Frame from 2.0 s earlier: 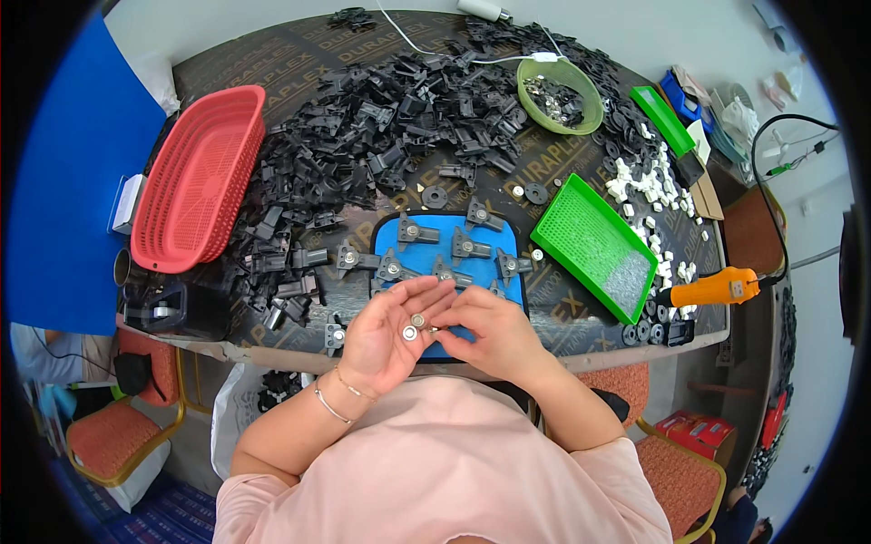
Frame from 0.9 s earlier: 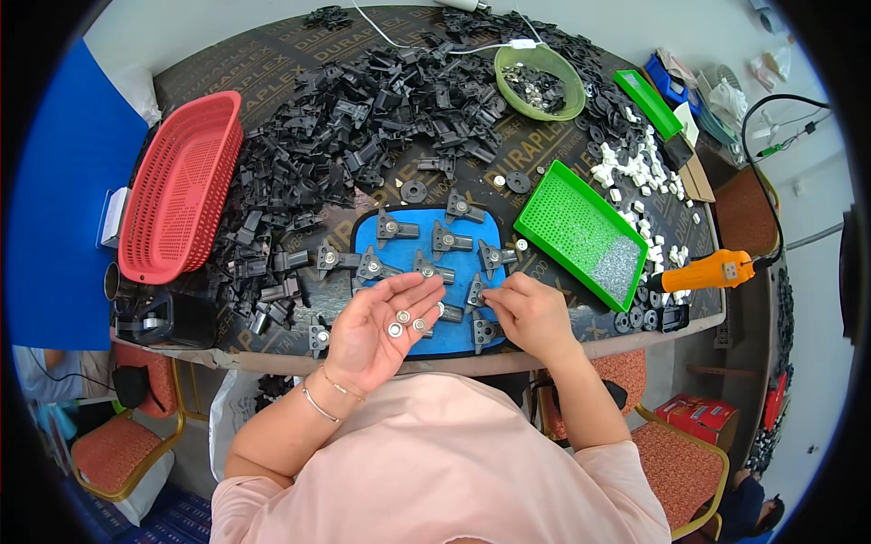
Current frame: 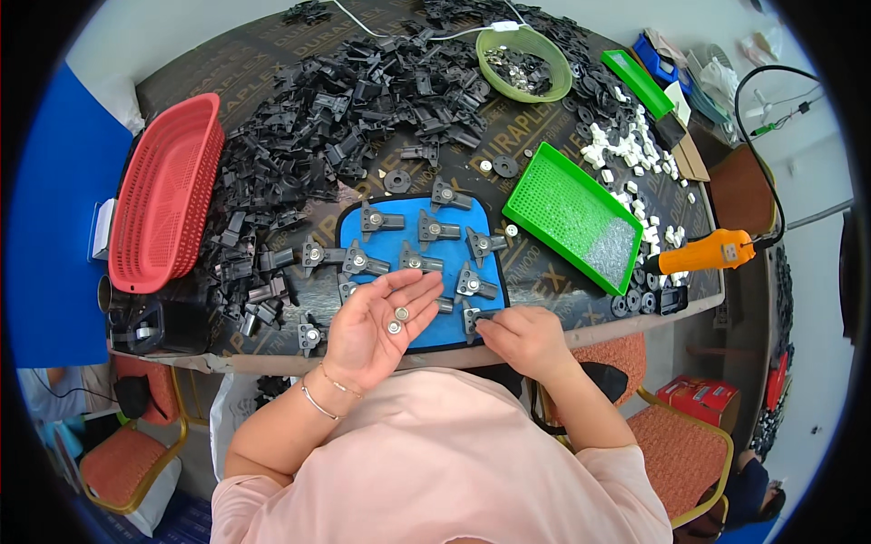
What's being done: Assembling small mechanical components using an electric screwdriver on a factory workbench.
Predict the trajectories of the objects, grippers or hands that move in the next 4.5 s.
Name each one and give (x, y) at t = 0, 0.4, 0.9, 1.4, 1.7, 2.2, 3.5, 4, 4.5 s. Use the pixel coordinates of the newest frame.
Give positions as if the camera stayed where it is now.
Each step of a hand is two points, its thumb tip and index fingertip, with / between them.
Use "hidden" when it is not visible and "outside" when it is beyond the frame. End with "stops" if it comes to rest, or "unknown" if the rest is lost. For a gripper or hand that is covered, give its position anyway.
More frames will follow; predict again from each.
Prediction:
orange electric screwdriver: (705, 253) (705, 253) (705, 253) (705, 253) (705, 253) (705, 253) (705, 253) (725, 248) (646, 207)
black plastic disc: (505, 166) (505, 166) (505, 166) (505, 166) (505, 166) (497, 166) (489, 243) (477, 246) (476, 246)
left hand: (381, 278)/(420, 274) (375, 281)/(414, 276) (430, 283)/(450, 251) (400, 298)/(404, 253) (353, 290)/(368, 264) (364, 300)/(372, 283) (467, 282)/(467, 245) (475, 264)/(475, 234) (476, 268)/(475, 235)
right hand: (488, 336)/(487, 328) (480, 341)/(482, 328) (466, 256)/(431, 242) (570, 20)/(532, 46) (515, 110)/(507, 100) (509, 190)/(501, 163) (705, 275)/(751, 289) (703, 230)/(719, 218) (612, 192)/(632, 182)

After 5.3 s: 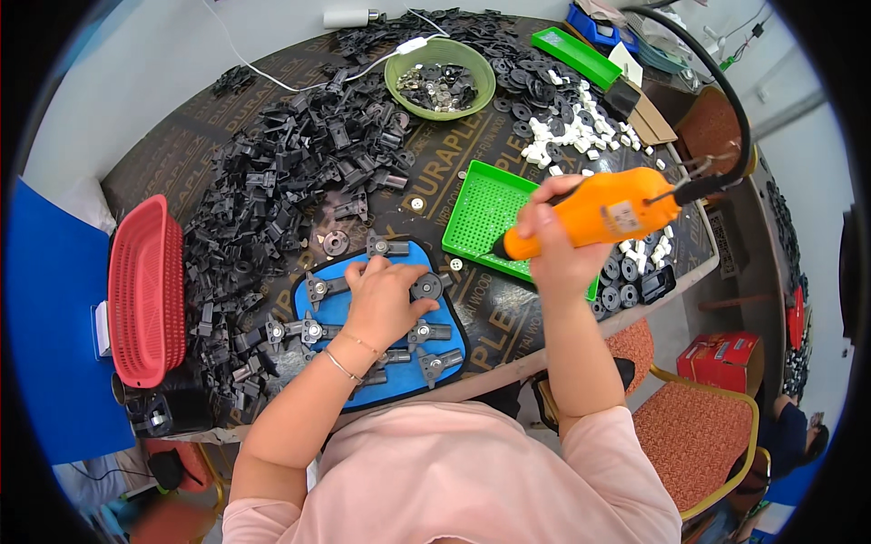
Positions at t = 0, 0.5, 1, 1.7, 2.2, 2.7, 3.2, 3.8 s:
orange electric screwdriver: (593, 215) (502, 238) (594, 206) (590, 203) (530, 237) (477, 242) (588, 220) (578, 215)
right hand: (535, 206)/(559, 185) (438, 248)/(454, 226) (530, 203)/(554, 180) (549, 194)/(567, 182) (467, 237)/(490, 209) (412, 257)/(425, 237) (521, 219)/(548, 192) (534, 207)/(555, 191)

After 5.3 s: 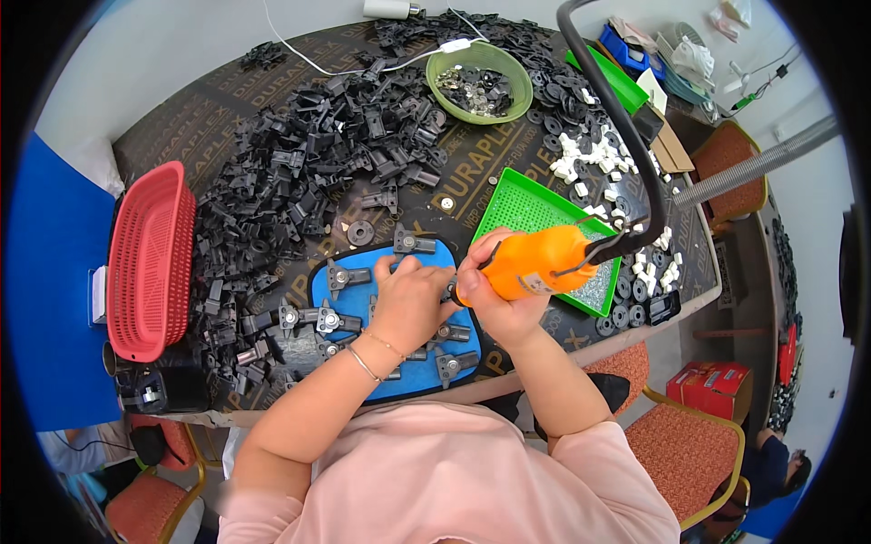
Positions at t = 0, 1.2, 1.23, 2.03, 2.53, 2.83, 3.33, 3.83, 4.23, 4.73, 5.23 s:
orange electric screwdriver: (531, 265) (645, 258) (644, 257) (637, 262) (631, 259) (634, 261) (633, 261) (633, 260) (642, 259) (628, 249) (622, 245)
black plastic disc: (361, 233) (361, 233) (361, 233) (359, 232) (365, 221) (366, 220) (403, 241) (406, 241) (408, 242) (425, 253) (425, 254)
left hand: (450, 306)/(450, 278) (332, 240)/(335, 226) (339, 240)/(340, 226) (356, 243)/(368, 236) (362, 235)/(357, 217) (367, 241)/(362, 208) (401, 264)/(405, 230) (403, 263)/(407, 228) (405, 265)/(410, 231) (422, 275)/(424, 240) (423, 277)/(427, 241)
right hand: (463, 271)/(481, 251) (614, 242)/(638, 228) (613, 241)/(637, 227) (606, 245)/(628, 230) (601, 244)/(622, 229) (602, 246)/(625, 230) (599, 247)/(623, 229) (601, 245)/(624, 228) (608, 241)/(633, 226) (591, 233)/(611, 221) (586, 229)/(606, 218)

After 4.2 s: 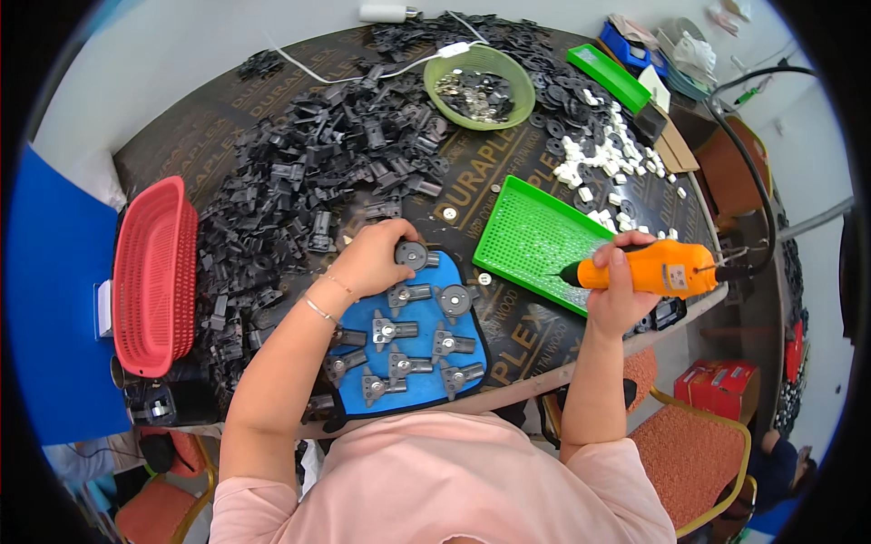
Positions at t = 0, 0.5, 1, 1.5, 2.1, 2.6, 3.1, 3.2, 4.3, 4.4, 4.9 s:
orange electric screwdriver: (648, 269) (634, 258) (627, 254) (549, 236) (513, 220) (630, 244) (630, 246) (629, 246) (641, 246) (616, 240) (488, 211)
black plastic disc: (411, 254) (426, 265) stops
left hand: (409, 276)/(413, 241) (426, 286)/(427, 251) (427, 288)/(430, 251) stops
right hand: (613, 252)/(639, 236) (596, 243)/(616, 230) (590, 239)/(611, 227) (486, 230)/(511, 206) (453, 229)/(471, 205) (589, 230)/(614, 215) (590, 234)/(613, 221) (591, 232)/(612, 221) (595, 227)/(623, 211) (561, 224)/(592, 202) (424, 221)/(442, 195)

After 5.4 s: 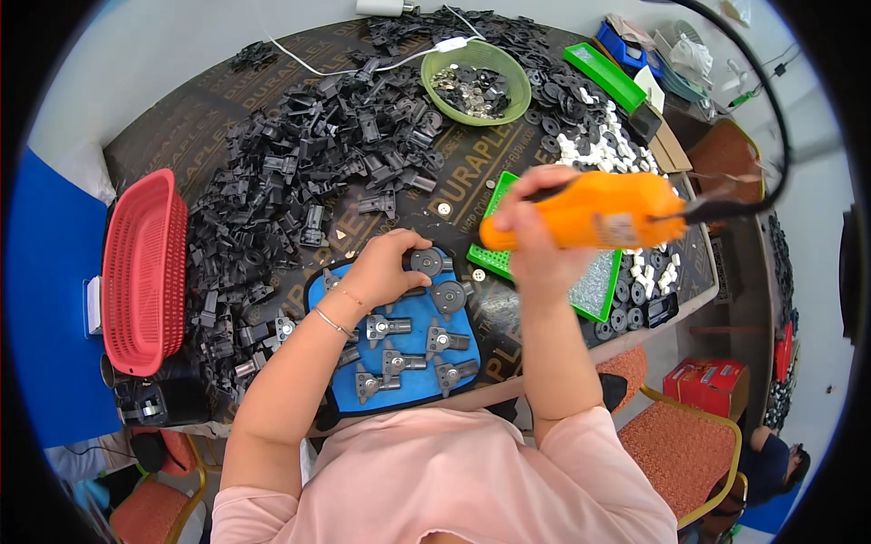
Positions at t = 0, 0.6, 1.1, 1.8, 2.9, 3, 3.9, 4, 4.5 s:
orange electric screwdriver: (582, 215) (622, 235) (621, 237) (506, 234) (561, 234) (562, 236) (557, 241) (557, 242) (536, 236)
left hand: (426, 284)/(428, 249) (421, 281)/(425, 244) (423, 281)/(426, 244) (426, 283)/(430, 246) (426, 277)/(420, 268) (425, 277)/(418, 268) (424, 275)/(416, 271) (425, 275)/(417, 271) (429, 285)/(427, 238)
right hand: (505, 206)/(536, 176) (584, 218)/(606, 208) (584, 218)/(604, 212) (436, 238)/(457, 210) (499, 228)/(524, 195) (498, 230)/(524, 197) (491, 233)/(516, 203) (491, 233)/(516, 203) (469, 231)/(495, 204)

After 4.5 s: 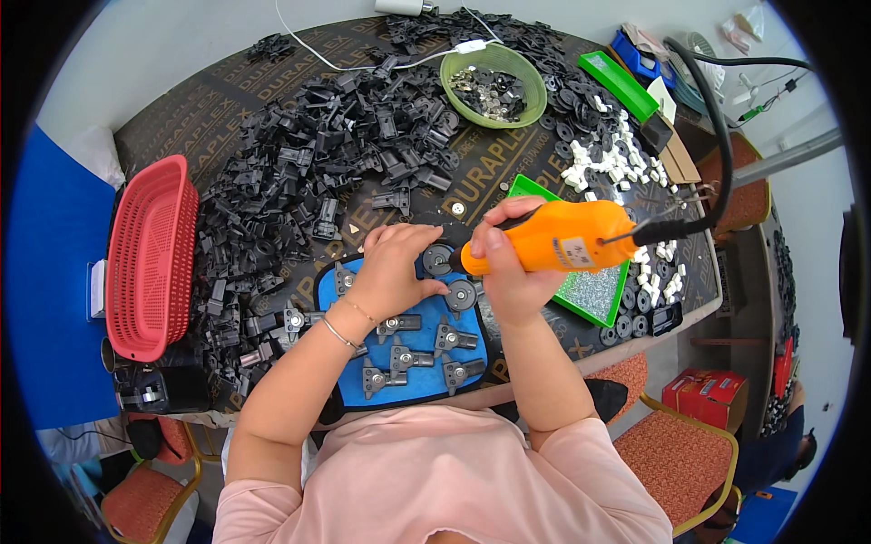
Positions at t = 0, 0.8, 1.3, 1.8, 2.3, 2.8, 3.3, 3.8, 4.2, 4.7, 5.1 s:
orange electric screwdriver: (551, 239) (497, 221) (628, 238) (658, 283) (659, 286) (662, 289) (646, 301) (704, 314) stops
stack of black plastic discs: (625, 326) (625, 326) (625, 326) hidden hidden hidden hidden (629, 317) (632, 314) (632, 304) (570, 384)
left hand: (440, 284)/(440, 237) (432, 277)/(438, 246) (441, 275)/(441, 229) (405, 309)/(400, 268) (425, 311)/(418, 276) (426, 334)/(429, 296) (422, 337)/(422, 294) (389, 333)/(388, 298) (398, 339)/(397, 309) (402, 387)/(399, 358) (402, 401)/(435, 384)
right hand: (486, 231)/(513, 206) (430, 237)/(447, 215) (606, 240)/(618, 195) (627, 259)/(649, 246) (638, 262)/(654, 252) (645, 266)/(660, 253) (629, 309)/(632, 255) (617, 319)/(630, 273) (606, 328)/(615, 288) (622, 295)/(622, 284) (557, 373)/(565, 366)

